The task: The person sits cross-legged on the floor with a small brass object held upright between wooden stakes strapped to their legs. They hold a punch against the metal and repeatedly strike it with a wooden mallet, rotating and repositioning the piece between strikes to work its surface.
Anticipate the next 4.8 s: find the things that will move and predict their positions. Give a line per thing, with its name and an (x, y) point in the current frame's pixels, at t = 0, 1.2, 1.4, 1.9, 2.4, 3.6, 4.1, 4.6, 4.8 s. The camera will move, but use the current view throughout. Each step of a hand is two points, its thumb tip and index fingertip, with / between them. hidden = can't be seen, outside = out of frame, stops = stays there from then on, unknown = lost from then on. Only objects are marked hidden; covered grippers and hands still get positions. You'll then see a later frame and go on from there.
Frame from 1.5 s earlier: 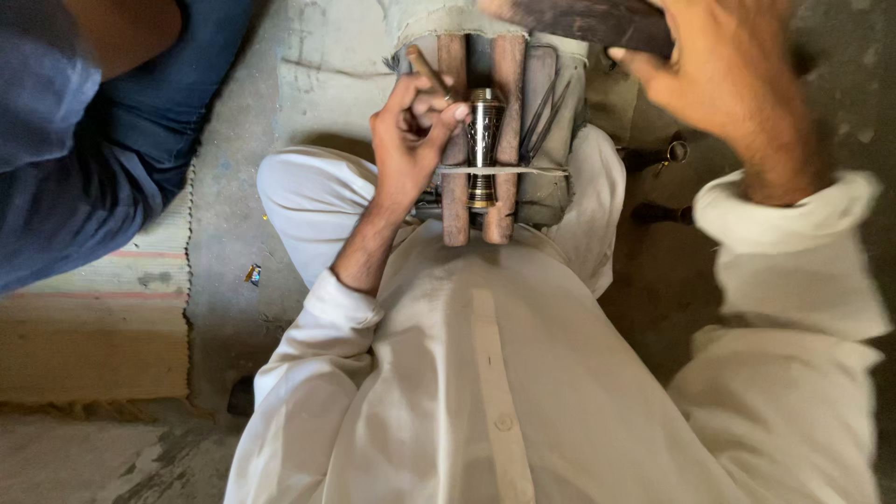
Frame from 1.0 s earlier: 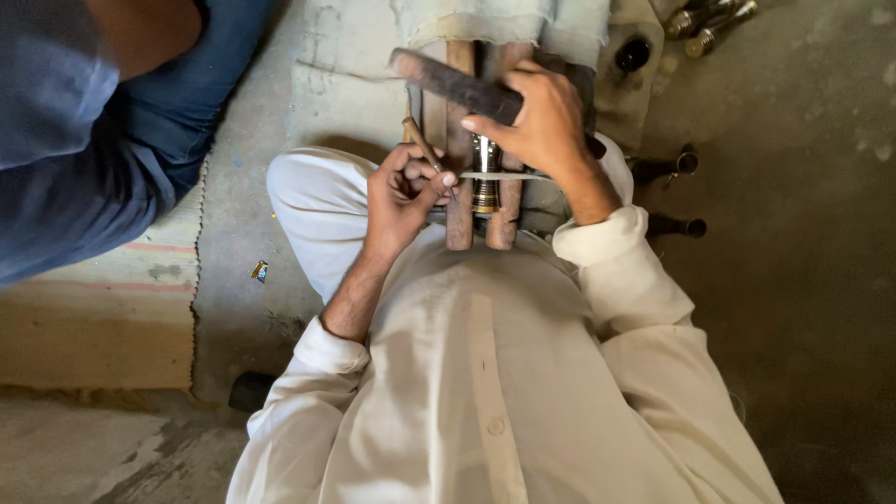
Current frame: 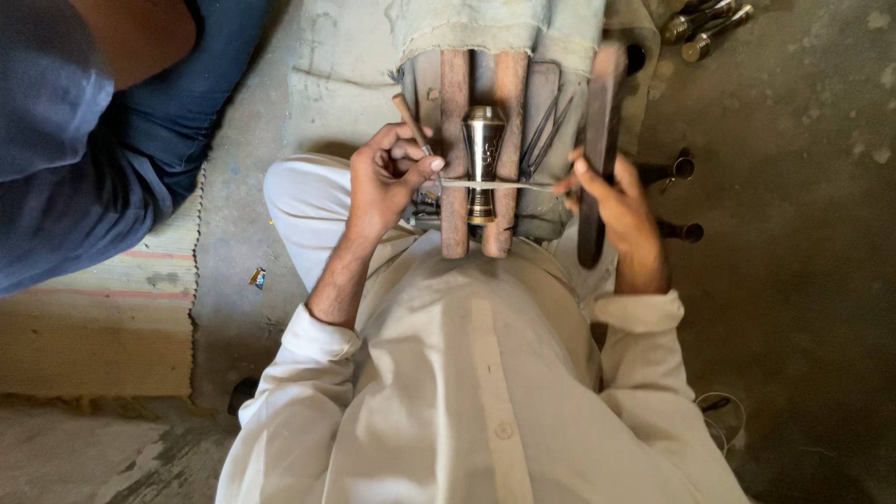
dark wooden mallet stick: (599, 154) (542, 99) (580, 105) (614, 70) (675, 79) (687, 45) (636, 8) (624, 9) (631, 20)
wooden-handled engraving punch: (417, 133) (423, 112) (452, 79) (466, 79) (516, 90) (486, 74) (470, 75) stops
left hand: (438, 158)/(429, 130) (449, 143)/(440, 113) (476, 110)/(464, 84) (486, 106)/(464, 81) (511, 111)/(505, 88) (494, 103)/(482, 64) (488, 101)/(465, 81) (487, 102)/(464, 86) (487, 107)/(463, 94)
right hand: (572, 153)/(566, 146) (508, 121)/(506, 84) (561, 135)/(552, 92) (588, 93)/(612, 55) (665, 96)/(673, 52) (658, 78)/(680, 43) (648, 13)/(647, 0) (633, 4)/(650, 10) (635, 26)/(649, 7)

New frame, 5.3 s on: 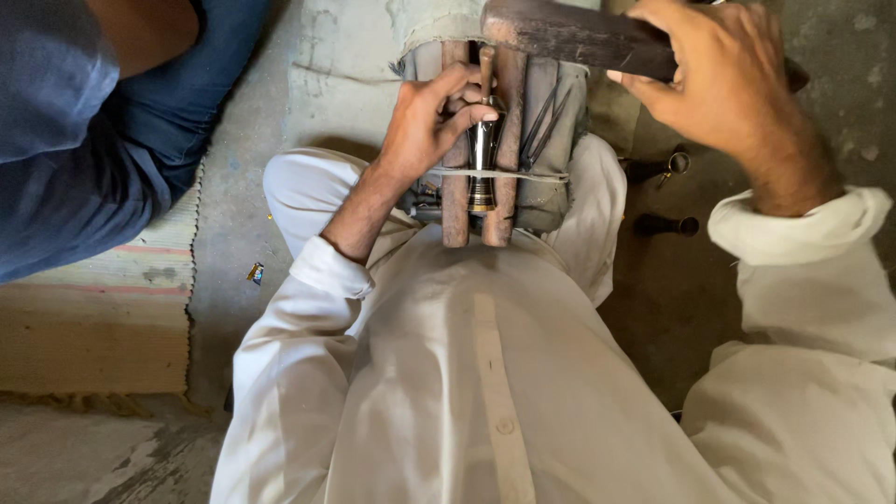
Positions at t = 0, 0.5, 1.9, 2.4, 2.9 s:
dark wooden mallet stick: (644, 48) (688, 59) hidden hidden (642, 17)
wooden-handled engraving punch: (486, 78) (508, 95) (445, 77) (435, 95) (473, 85)
left hand: (493, 112)/(486, 77) (498, 118)/(501, 95) (477, 100)/(461, 81) (467, 107)/(448, 94) (492, 113)/(475, 91)
right hand: (622, 74)/(635, 19) (683, 86)/(683, 43) unknown

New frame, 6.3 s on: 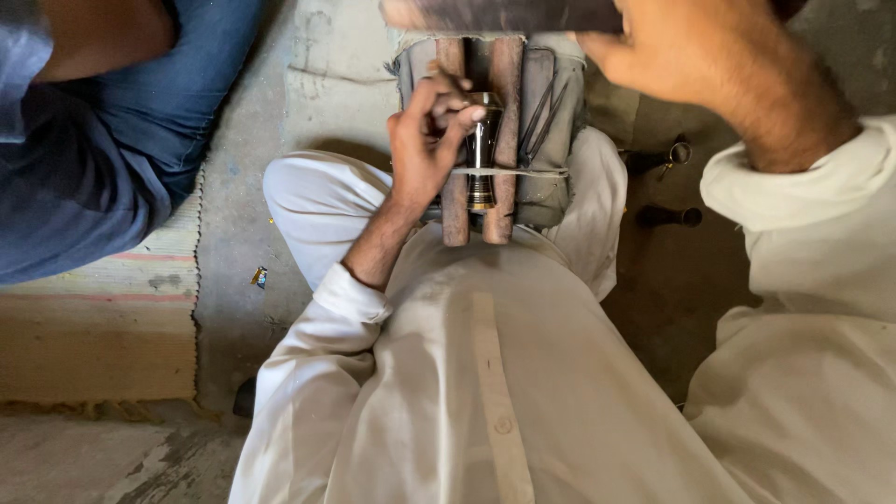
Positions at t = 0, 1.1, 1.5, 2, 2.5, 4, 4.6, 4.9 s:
dark wooden mallet stick: (588, 11) (646, 63) (641, 81) (654, 77) (640, 107) (628, 144) (592, 191) (595, 189)
wooden-handled engraving punch: (452, 85) (472, 78) (485, 101) (511, 81) (525, 82) (545, 101) hidden hidden
left hand: (476, 108)/(461, 92) (476, 106)/(455, 93) (480, 113)/(472, 97) (500, 104)/(501, 69) (503, 108)/(513, 70) (509, 116)/(535, 89) (468, 496)/(482, 490) outside/(474, 485)
right hand: (588, 47)/(612, 12) (639, 90)/(640, 43) (641, 88)/(641, 56) (647, 100)/(661, 69) (630, 119)/(653, 101) (606, 160)/(630, 140) (563, 186)/(570, 182) (568, 182)/(574, 179)

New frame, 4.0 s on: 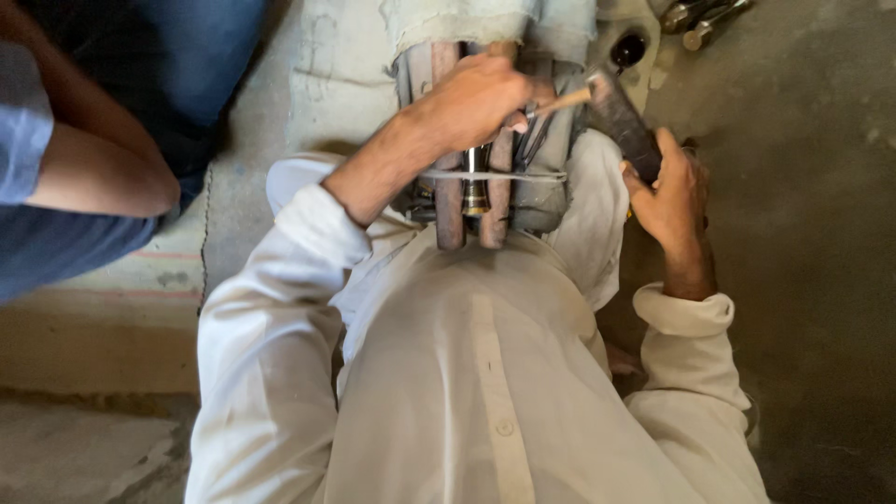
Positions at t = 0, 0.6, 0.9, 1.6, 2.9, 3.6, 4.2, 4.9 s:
dark wooden mallet stick: (641, 147) (604, 195) (607, 193) (608, 187) (615, 113) (647, 29) (678, 53) (643, 69)
wooden-handled engraving punch: (556, 104) hidden hidden (437, 131) (481, 82) (477, 92) (479, 98) (482, 90)
left hand: (520, 118)/(546, 91) (468, 500)/(482, 494) outside/(474, 489) (448, 151)/(448, 139) (479, 112)/(476, 78) (484, 117)/(470, 92) (483, 119)/(466, 104) (487, 116)/(474, 86)
right hand: (619, 163)/(643, 143) (574, 189)/(581, 185) (580, 185)/(586, 182) (578, 176)/(584, 171) (591, 132)/(612, 101) (663, 60)/(639, 12) (664, 70)/(654, 33) (641, 88)/(651, 52)

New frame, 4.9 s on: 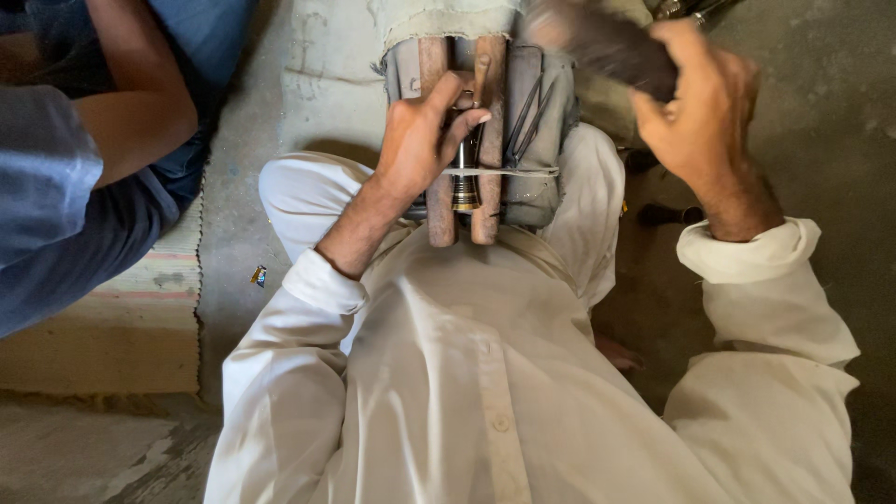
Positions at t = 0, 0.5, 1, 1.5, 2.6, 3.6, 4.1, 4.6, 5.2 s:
dark wooden mallet stick: (641, 63) (661, 81) (640, 129) (629, 137) (681, 96) (666, 18) (619, 7) (618, 10) (573, 158)
wooden-handled engraving punch: (479, 87) (513, 87) (532, 105) (480, 88) (519, 105) (478, 84) (465, 94) (465, 98) (429, 154)
left hand: (485, 113)/(471, 83) (501, 112)/(503, 75) (506, 128)/(522, 99) (487, 118)/(477, 84) (503, 126)/(510, 93) (482, 113)/(473, 81) (485, 113)/(463, 98) (481, 113)/(462, 108) (442, 183)/(428, 168)
right hand: (640, 83)/(649, 46) (658, 101)/(661, 58) (629, 140)/(652, 122) (614, 155)/(634, 131) (649, 119)/(675, 95) (665, 49)/(645, 2) (630, 7)/outside (606, 12)/outside (546, 183)/(555, 160)

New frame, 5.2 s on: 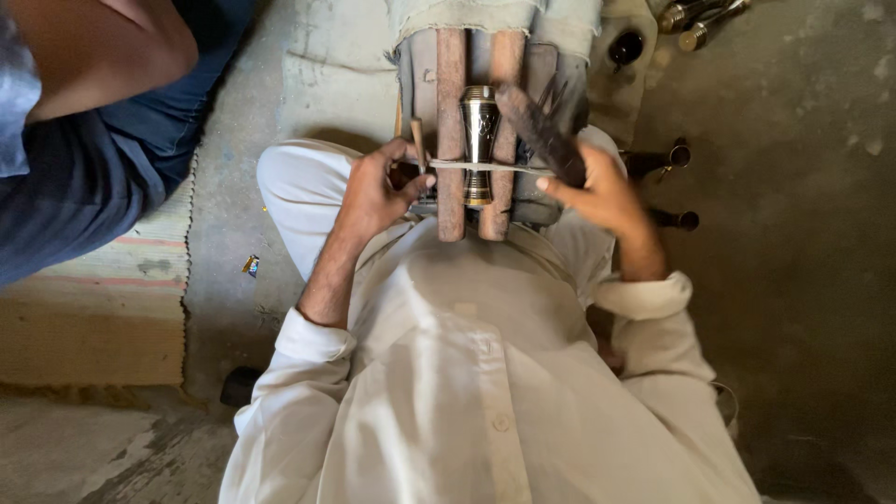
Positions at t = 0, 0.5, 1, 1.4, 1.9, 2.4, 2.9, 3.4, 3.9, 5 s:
dark wooden mallet stick: (563, 160) (551, 185) (571, 153) (624, 93) (645, 88) (636, 66) (623, 25) (638, 19) (677, 62) (647, 100)
wooden-handled engraving punch: (420, 148) (402, 152) (456, 123) (478, 127) (495, 119) (446, 110) (459, 102) (469, 103) (442, 90) (503, 118)
left hand: (433, 178)/(419, 163) (420, 184)/(411, 166) (473, 145)/(455, 126) (480, 143)/(472, 119) (493, 143)/(481, 125) (467, 134)/(449, 118) (477, 133)/(459, 106) (481, 132)/(464, 102) (466, 119)/(452, 97) (485, 142)/(492, 117)
right hand: (536, 183)/(546, 160) (526, 206)/(525, 177) (553, 186)/(552, 153) (608, 98)/(601, 59) (643, 114)/(648, 68) (631, 81)/(620, 40) (638, 38)/(600, 8) (630, 53)/(629, 10) (663, 85)/(648, 48) (650, 125)/(651, 87)

